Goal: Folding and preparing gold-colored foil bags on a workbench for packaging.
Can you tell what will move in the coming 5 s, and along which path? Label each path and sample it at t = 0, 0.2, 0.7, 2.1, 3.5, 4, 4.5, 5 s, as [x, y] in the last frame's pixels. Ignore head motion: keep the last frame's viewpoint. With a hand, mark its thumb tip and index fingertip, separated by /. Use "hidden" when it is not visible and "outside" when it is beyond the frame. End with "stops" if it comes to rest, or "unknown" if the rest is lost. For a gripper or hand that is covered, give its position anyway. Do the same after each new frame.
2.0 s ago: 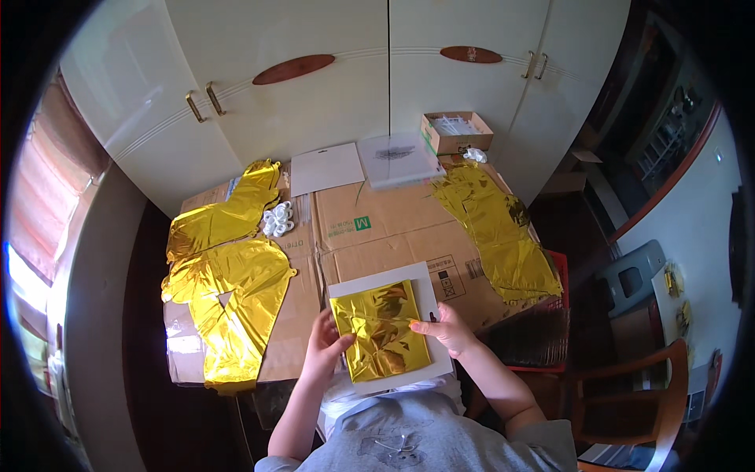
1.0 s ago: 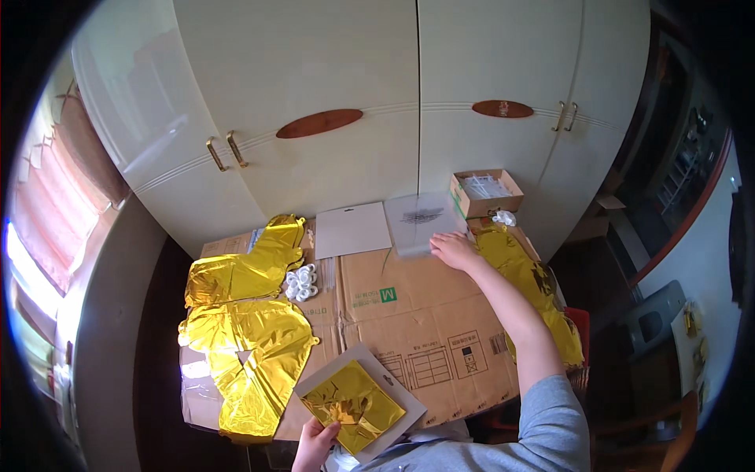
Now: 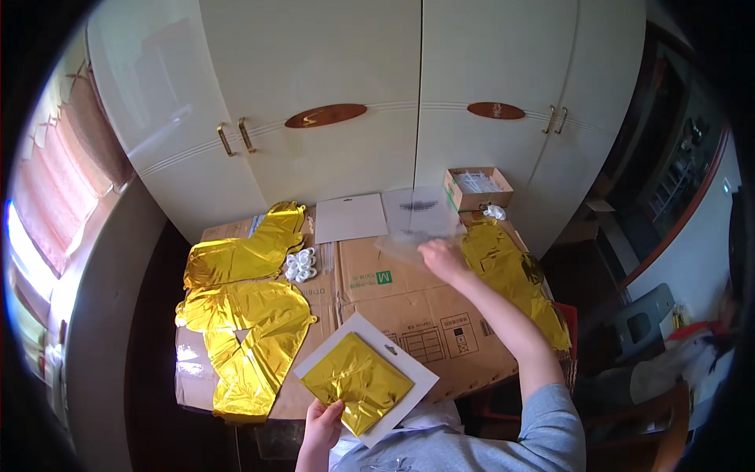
folded gold foil balloon on white backing card: [361, 381] [376, 377] [370, 377] [370, 371] [371, 380] [374, 371] [375, 367] [380, 350]
clear plastic bag with printed warning: [416, 241] [419, 278] [419, 310] [371, 368] [366, 380] [369, 373] [370, 370] [372, 356]
clear plastic bag with printed warning: hidden [419, 274] [419, 301] stops
left hand: [339, 401]/[341, 389] [353, 396]/[356, 384] [353, 395]/[355, 384] [363, 400]/[361, 390] [357, 419]/[366, 418] [355, 414]/[362, 407] [356, 413]/[360, 404] [363, 394]/[376, 388]
right hand: [432, 245]/[429, 243] [411, 303]/[412, 304] [408, 337]/[407, 333] [377, 385]/[382, 384] [383, 420]/[378, 405] [390, 408]/[382, 399] [393, 405]/[386, 397] [402, 380]/[394, 372]

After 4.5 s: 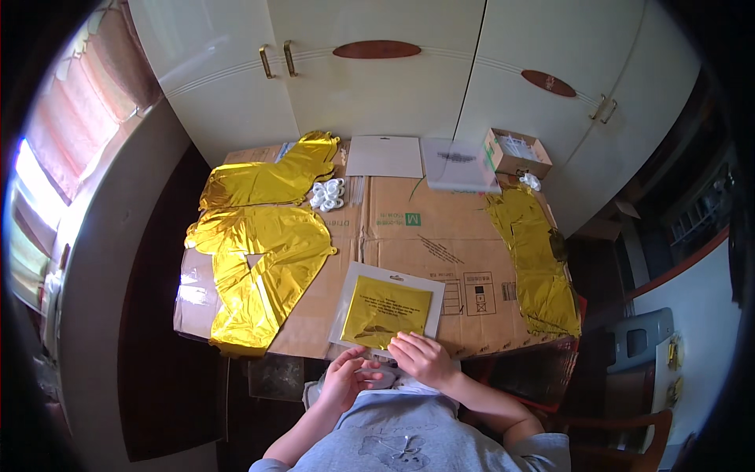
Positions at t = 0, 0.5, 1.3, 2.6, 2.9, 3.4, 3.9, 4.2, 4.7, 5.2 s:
folded gold foil balloon on white backing card: [388, 312] [398, 294] [411, 263] [413, 274] [418, 277] [419, 286] stops
clear plastic bag with printed warning: [388, 310] [398, 292] [411, 265] [413, 275] [418, 278] [419, 286] stops
thin clear plastic straw: hidden hidden hidden hidden hidden hidden [354, 195] [346, 253] [362, 330] [371, 313]
left hand: [359, 359]/[365, 349] [372, 338]/[387, 333] [332, 197]/[330, 197] [431, 342]/[414, 303] [430, 348]/[419, 307] [369, 279]/[363, 272] [350, 204]/[344, 206] [341, 258]/[332, 258] [348, 349]/[341, 349] [363, 318]/[354, 319]
right hand: [399, 355]/[394, 346] [415, 329]/[408, 319] [435, 280]/[432, 275] [423, 304]/[422, 298] [426, 313]/[427, 306] [414, 342]/[417, 321] [413, 347]/[414, 326] [410, 344]/[410, 322] [401, 318]/[398, 311] [399, 321]/[397, 317]

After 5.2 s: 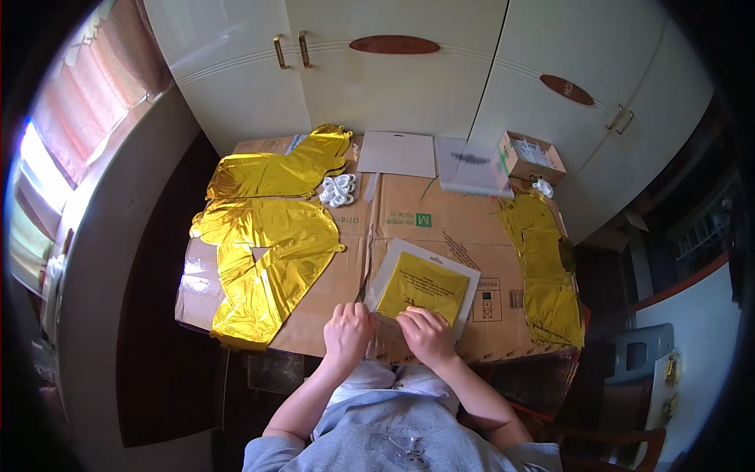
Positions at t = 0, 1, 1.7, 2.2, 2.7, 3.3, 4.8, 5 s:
folded gold foil balloon on white backing card: [423, 290] [427, 293] [429, 295] [425, 311] stops
clear plastic bag with printed warning: [423, 290] [427, 293] [429, 295] [425, 311] stops
thin adhesive liner strip: hidden hidden [384, 351] [548, 358] hidden hidden hidden hidden
left hand: [368, 318]/[359, 319] [368, 338]/[374, 328] [370, 346]/[375, 329] [371, 365]/[373, 355] [368, 360]/[370, 357] [366, 354]/[366, 354] stops
right hand: [405, 323]/[402, 319] [387, 351]/[386, 344] [398, 359]/[398, 357] [585, 349]/[580, 349] [460, 376]/[465, 350] [458, 359]/[467, 352] [460, 352]/[465, 354] [460, 352]/[465, 353]

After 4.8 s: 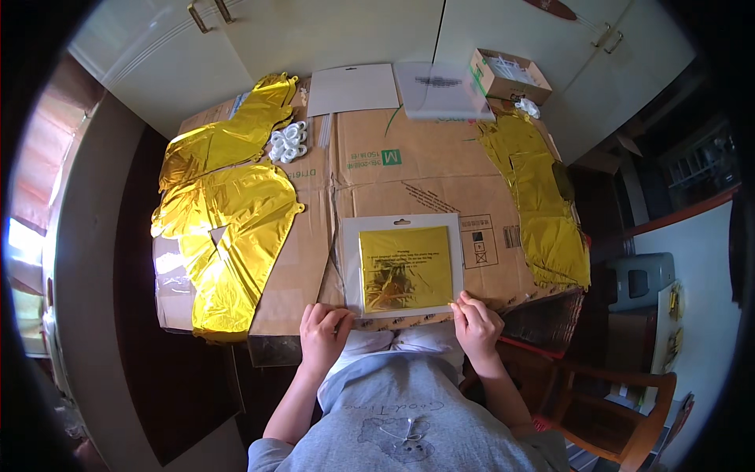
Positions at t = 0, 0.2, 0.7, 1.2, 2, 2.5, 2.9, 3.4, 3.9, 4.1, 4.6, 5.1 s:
left hand: [350, 317]/[346, 315] [353, 320]/[348, 316] [351, 311]/[347, 313] [349, 306]/[345, 312] [408, 343]/[406, 307] [379, 332]/[367, 299] [363, 299]/[369, 290] [365, 307]/[363, 294] [350, 262]/[339, 234] [355, 260]/[353, 236] [340, 283]/[336, 263] [373, 293]/[374, 281]
right hand: [455, 303]/[461, 305] [455, 303]/[461, 303] [456, 303]/[463, 307] [455, 302]/[463, 310] [432, 321]/[418, 303] [464, 321]/[454, 302] [461, 313]/[455, 301] [459, 314]/[454, 301] [459, 274]/[469, 249] [463, 269]/[474, 244] [472, 279]/[475, 258] [440, 291]/[445, 277]

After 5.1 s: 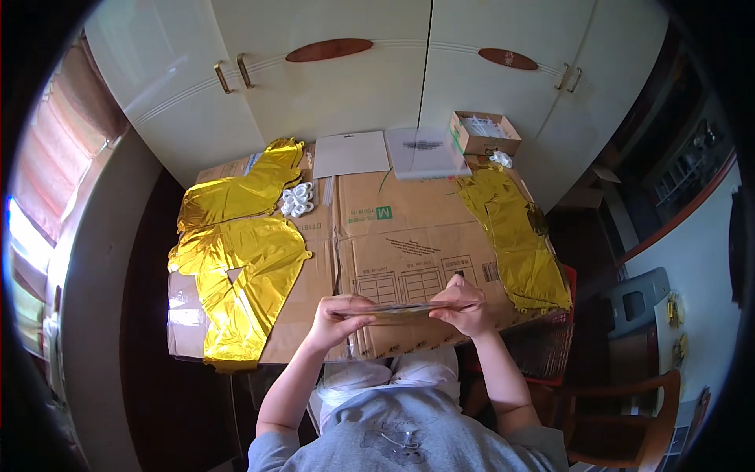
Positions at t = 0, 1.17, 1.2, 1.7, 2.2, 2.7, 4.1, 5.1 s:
folded gold foil balloon on white backing card: [401, 309] [516, 377] [524, 374] [535, 343] hidden hidden hidden hidden
clear plastic bag with printed warning: [401, 309] [516, 377] [524, 374] [535, 343] hidden hidden hidden hidden
left hand: [371, 320]/[372, 311] [464, 412]/[489, 402] [463, 413]/[487, 402] [438, 403]/[450, 386] [430, 398]/[439, 382] [422, 394]/[428, 380] [324, 380]/[332, 381] [354, 391]/[359, 376]
right hand: [427, 316]/[431, 304] [514, 391]/[518, 376] [524, 390]/[528, 374] [545, 339]/[547, 338] [526, 340]/[532, 336] [531, 343]/[529, 357] [371, 367]/[360, 362] [408, 276]/[411, 251]

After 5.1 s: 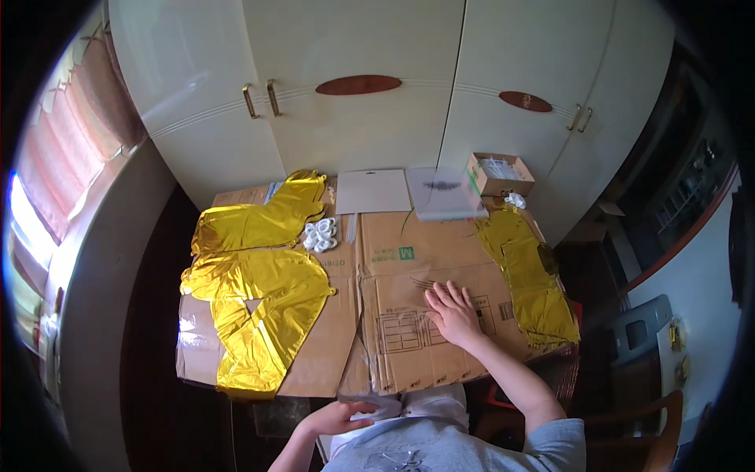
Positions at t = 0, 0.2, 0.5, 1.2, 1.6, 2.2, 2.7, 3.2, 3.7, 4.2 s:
clear plastic bag with printed warning: [439, 289] [453, 243] [437, 191] [443, 190] stops
gold foil letter A balloon: [262, 310] [262, 310] [262, 310] [262, 310] [262, 310] [262, 310] [257, 309] [255, 306] [172, 320] [96, 331]
left hand: [371, 424]/[376, 410] [377, 423]/[382, 409] [377, 419]/[382, 404] [369, 401]/[371, 382] [339, 391]/[335, 375] [318, 321]/[297, 300] [311, 316]/[298, 302] [278, 299]/[277, 298] [116, 318]/[121, 323] [69, 352]/[70, 344]
right hand: [427, 314]/[430, 290] [445, 265]/[445, 245] [442, 206]/[437, 189] [385, 210]/[386, 206] [386, 206]/[390, 207] [315, 301]/[318, 278] [301, 301]/[295, 293] [312, 304]/[308, 281] [302, 317]/[304, 282] [303, 318]/[306, 278]

